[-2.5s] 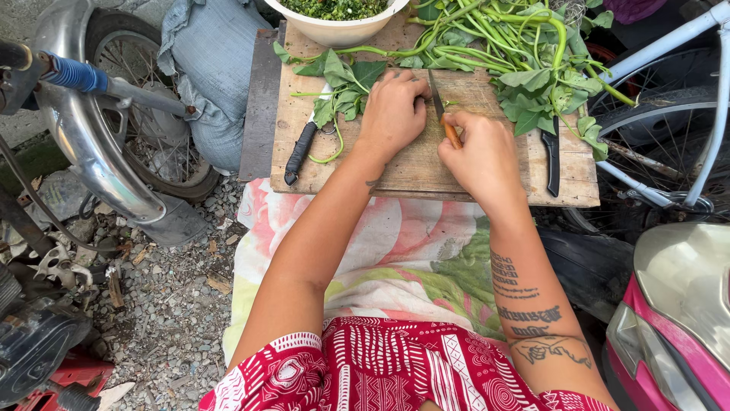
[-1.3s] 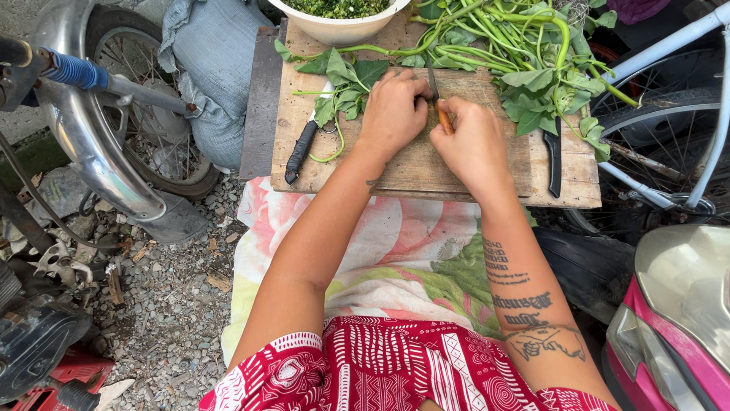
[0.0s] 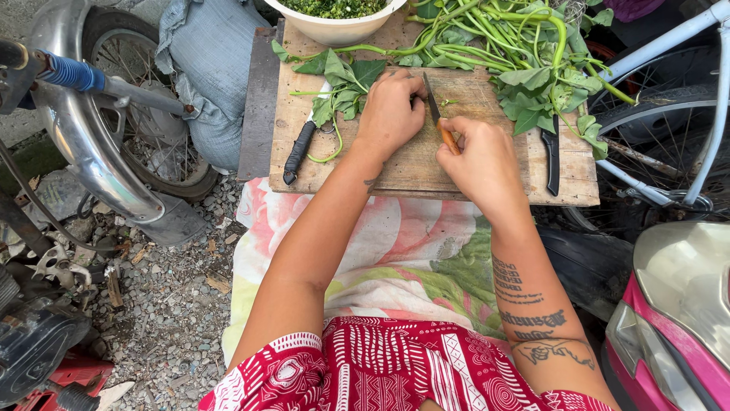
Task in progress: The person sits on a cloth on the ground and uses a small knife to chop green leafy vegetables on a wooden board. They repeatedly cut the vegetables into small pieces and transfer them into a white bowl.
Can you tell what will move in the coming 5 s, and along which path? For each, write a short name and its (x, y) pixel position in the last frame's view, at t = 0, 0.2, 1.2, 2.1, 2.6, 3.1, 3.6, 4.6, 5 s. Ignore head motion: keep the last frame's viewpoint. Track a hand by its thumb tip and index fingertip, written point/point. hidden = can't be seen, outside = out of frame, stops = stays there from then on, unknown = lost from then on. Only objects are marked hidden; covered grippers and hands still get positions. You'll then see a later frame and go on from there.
right hand: (446, 147)/(445, 124) (437, 132)/(439, 109) (436, 128)/(437, 105) (442, 143)/(443, 118) (436, 131)/(436, 108) (443, 147)/(445, 124) (446, 143)/(445, 121) (445, 145)/(444, 124) (441, 135)/(441, 113)

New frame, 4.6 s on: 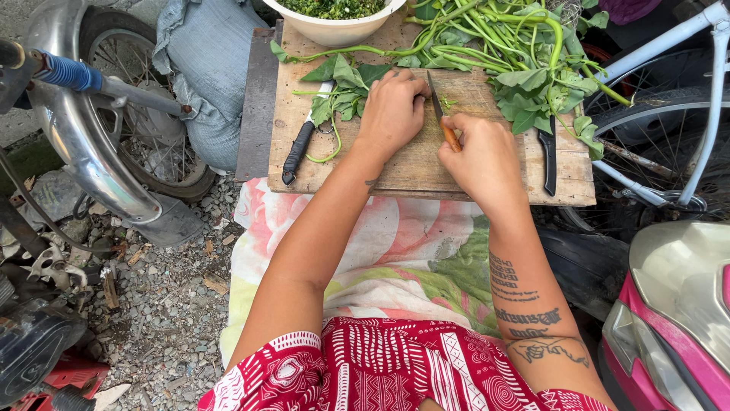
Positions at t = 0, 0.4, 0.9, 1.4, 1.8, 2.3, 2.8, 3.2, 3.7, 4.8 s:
small knife with orange wooden handle: (440, 115) (439, 108) (436, 104) (440, 116) (442, 110) (447, 123) (448, 117) (441, 98) (443, 112) (441, 105)
left hand: (419, 99)/(424, 96) (417, 101)/(425, 97) (417, 101)/(424, 97) (417, 101)/(424, 97) (415, 96)/(424, 90) (421, 84)/(436, 69) (420, 97)/(431, 93) stops
right hand: (447, 145)/(447, 124) (443, 134)/(443, 113) (439, 131)/(439, 110) (447, 148)/(447, 125) (448, 139)/(450, 113) (455, 155)/(457, 131) (453, 146)/(458, 119) (444, 126)/(446, 104) (449, 140)/(450, 115) (444, 134)/(446, 109)

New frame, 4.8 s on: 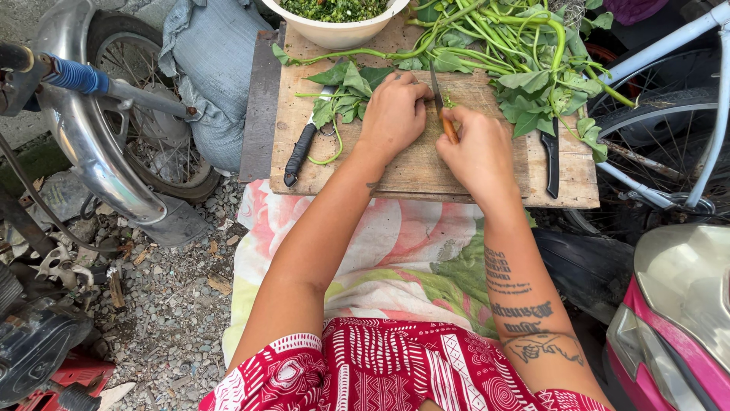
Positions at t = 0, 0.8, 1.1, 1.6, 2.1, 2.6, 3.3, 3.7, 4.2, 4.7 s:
small knife with orange wooden handle: (440, 107) (440, 113) (440, 117) (441, 119) (434, 103) (438, 126) (440, 121) (433, 104) (441, 121) (440, 115)
right hand: (442, 136)/(445, 111) (444, 139)/(447, 115) (445, 147)/(447, 123) (447, 150)/(449, 126) (436, 128)/(438, 106) (443, 157)/(445, 133) (447, 152)/(447, 129) (435, 130)/(437, 108) (446, 152)/(447, 128) (445, 143)/(445, 120)

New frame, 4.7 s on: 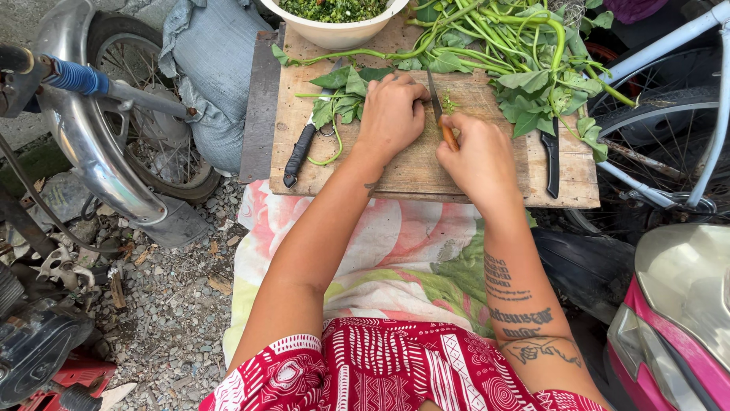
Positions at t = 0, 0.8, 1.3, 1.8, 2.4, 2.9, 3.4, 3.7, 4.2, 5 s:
right hand: (444, 143)/(444, 121) (449, 151)/(449, 128) (439, 133)/(442, 110) (443, 149)/(444, 127) (446, 150)/(446, 128) (440, 133)/(441, 110) (445, 145)/(445, 123) (438, 128)/(440, 105) (438, 136)/(441, 112) (443, 147)/(444, 125)

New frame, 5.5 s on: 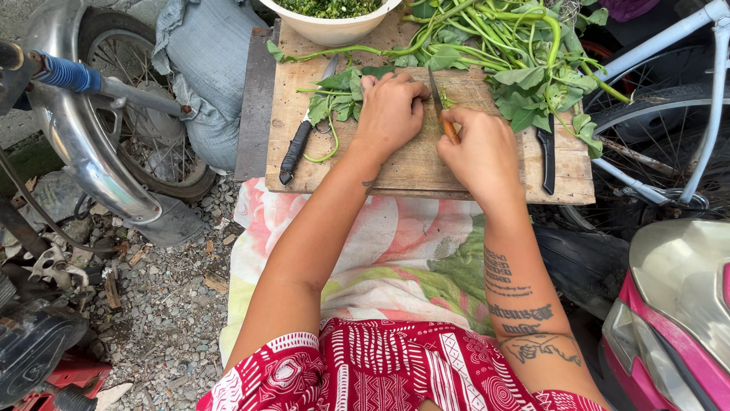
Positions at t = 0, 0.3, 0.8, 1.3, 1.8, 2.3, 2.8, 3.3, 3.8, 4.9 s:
right hand: (447, 139)/(446, 116) (440, 136)/(440, 111) (439, 135)/(440, 111) (437, 126)/(439, 105) (449, 148)/(448, 123) (439, 129)/(440, 104) (438, 129)/(440, 107) (446, 143)/(444, 121) (437, 123)/(438, 100) (440, 134)/(440, 110)

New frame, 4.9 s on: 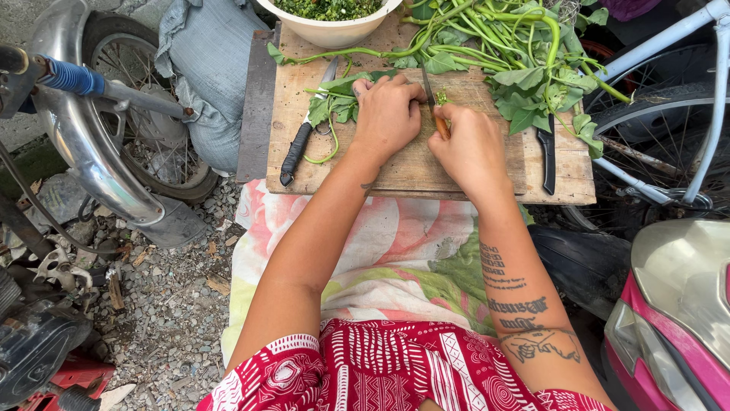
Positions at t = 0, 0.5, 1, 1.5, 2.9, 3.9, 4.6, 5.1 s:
small knife with orange wooden handle: (433, 106) (433, 110) (440, 119) (432, 104) (434, 106) (443, 118) (441, 115) (436, 104)
right hand: (439, 135)/(438, 111) (438, 137)/(438, 114) (447, 149)/(446, 126) (435, 129)/(435, 104) (437, 132)/(438, 109) (450, 148)/(452, 123) (449, 146)/(450, 121) (437, 127)/(439, 105)

